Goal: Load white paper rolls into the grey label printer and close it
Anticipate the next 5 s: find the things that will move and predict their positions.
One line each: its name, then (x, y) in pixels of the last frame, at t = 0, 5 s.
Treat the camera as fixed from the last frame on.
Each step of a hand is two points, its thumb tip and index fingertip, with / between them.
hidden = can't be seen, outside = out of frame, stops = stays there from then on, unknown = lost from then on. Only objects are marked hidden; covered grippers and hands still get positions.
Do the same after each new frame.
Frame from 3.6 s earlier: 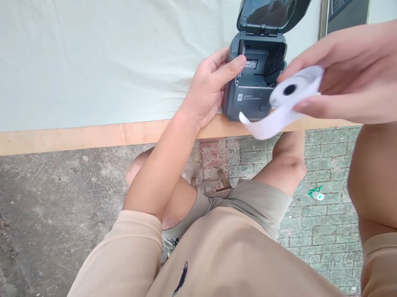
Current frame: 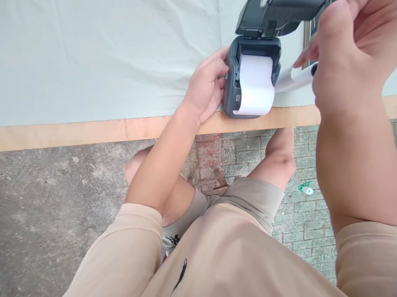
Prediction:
white paper roll with wide ribbed core: (300, 78) (296, 66)
left hand: (231, 72)/(247, 54) (219, 49)/(228, 62)
right hand: (316, 16)/(298, 41) (316, 46)/(306, 50)

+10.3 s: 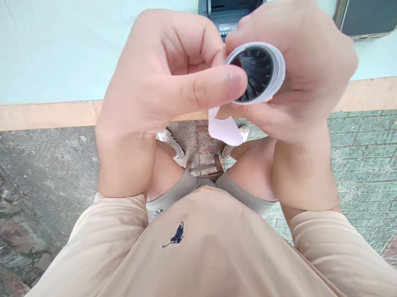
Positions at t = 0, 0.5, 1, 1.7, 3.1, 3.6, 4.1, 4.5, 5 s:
grey label printer: hidden hidden hidden hidden (228, 30) (226, 15) (223, 19) (226, 29) hidden
white paper roll with wide ribbed core: (254, 74) (240, 70) (252, 32) outside (230, 11) hidden hidden hidden hidden

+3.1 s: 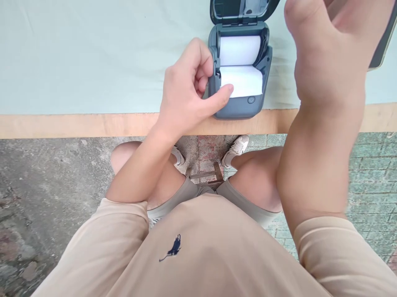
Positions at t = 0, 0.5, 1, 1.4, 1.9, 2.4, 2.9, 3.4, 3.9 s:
grey label printer: (240, 72) (241, 66) (239, 70) (237, 69) hidden hidden hidden (228, 21) hidden
white paper roll with wide ribbed core: (239, 50) hidden hidden hidden hidden hidden hidden hidden (235, 31)
left hand: (228, 93)/(205, 84) (227, 56)/(200, 72) (262, 62)/(225, 74) (232, 68)/(211, 82) (200, 14)/(238, 13) (177, 12)/(228, 10) (182, 5)/(211, 22) (179, 9)/(213, 19) (185, 12)/(227, 37)
right hand: outside (253, 46)/(251, 18) (249, 65)/(255, 7) (247, 60)/(270, 75) (257, 25)/outside (230, 52)/outside (240, 68)/outside (241, 60)/outside unknown

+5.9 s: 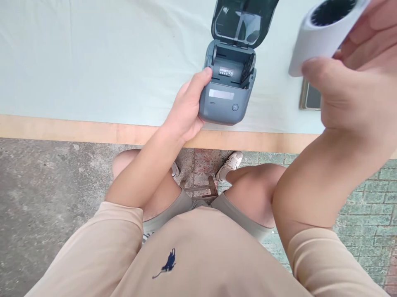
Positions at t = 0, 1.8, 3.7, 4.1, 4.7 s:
white paper roll with narrow core: hidden (270, 53) (232, 78) hidden hidden
white paper roll with wide ribbed core: (326, 29) hidden hidden (275, 90) (275, 90)
left hand: (209, 67)/(225, 81) (217, 73)/(222, 86) (221, 91)/(222, 78) (222, 84)/(229, 78) (216, 77)/(221, 75)
right hand: (300, 68)/(302, 34) (256, 75)/(259, 38) (243, 90)/(249, 59) (294, 20)/(271, 4) (239, 91)/(233, 45)

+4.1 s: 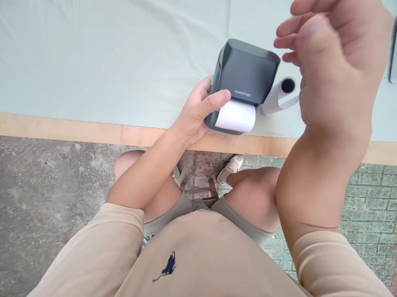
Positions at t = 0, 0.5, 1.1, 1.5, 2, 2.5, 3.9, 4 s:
grey label printer: (241, 87) (237, 87) (238, 82) (238, 89) (238, 98) (231, 84) stops
white paper roll with narrow core: hidden hidden hidden (245, 86) (247, 100) (363, 24) hidden hidden
white paper roll with wide ribbed core: (280, 95) (280, 95) (280, 95) (280, 95) (280, 95) (280, 95) (323, 100) (274, 90)
left hand: (229, 88)/(235, 82) (223, 81)/(228, 79) (209, 69)/(231, 76) (211, 70)/(236, 82) (235, 92)/(240, 90) (215, 66)/(234, 75) (220, 71)/(235, 77) (221, 76)/(233, 80)
right hand: (304, 27)/(280, 12) (246, 95)/(241, 51) (248, 105)/(241, 54) (302, 41)/(323, 59) (251, 101)/(246, 88) (337, 51)/(341, 32) (308, 99)/(312, 67) (272, 104)/(283, 71)

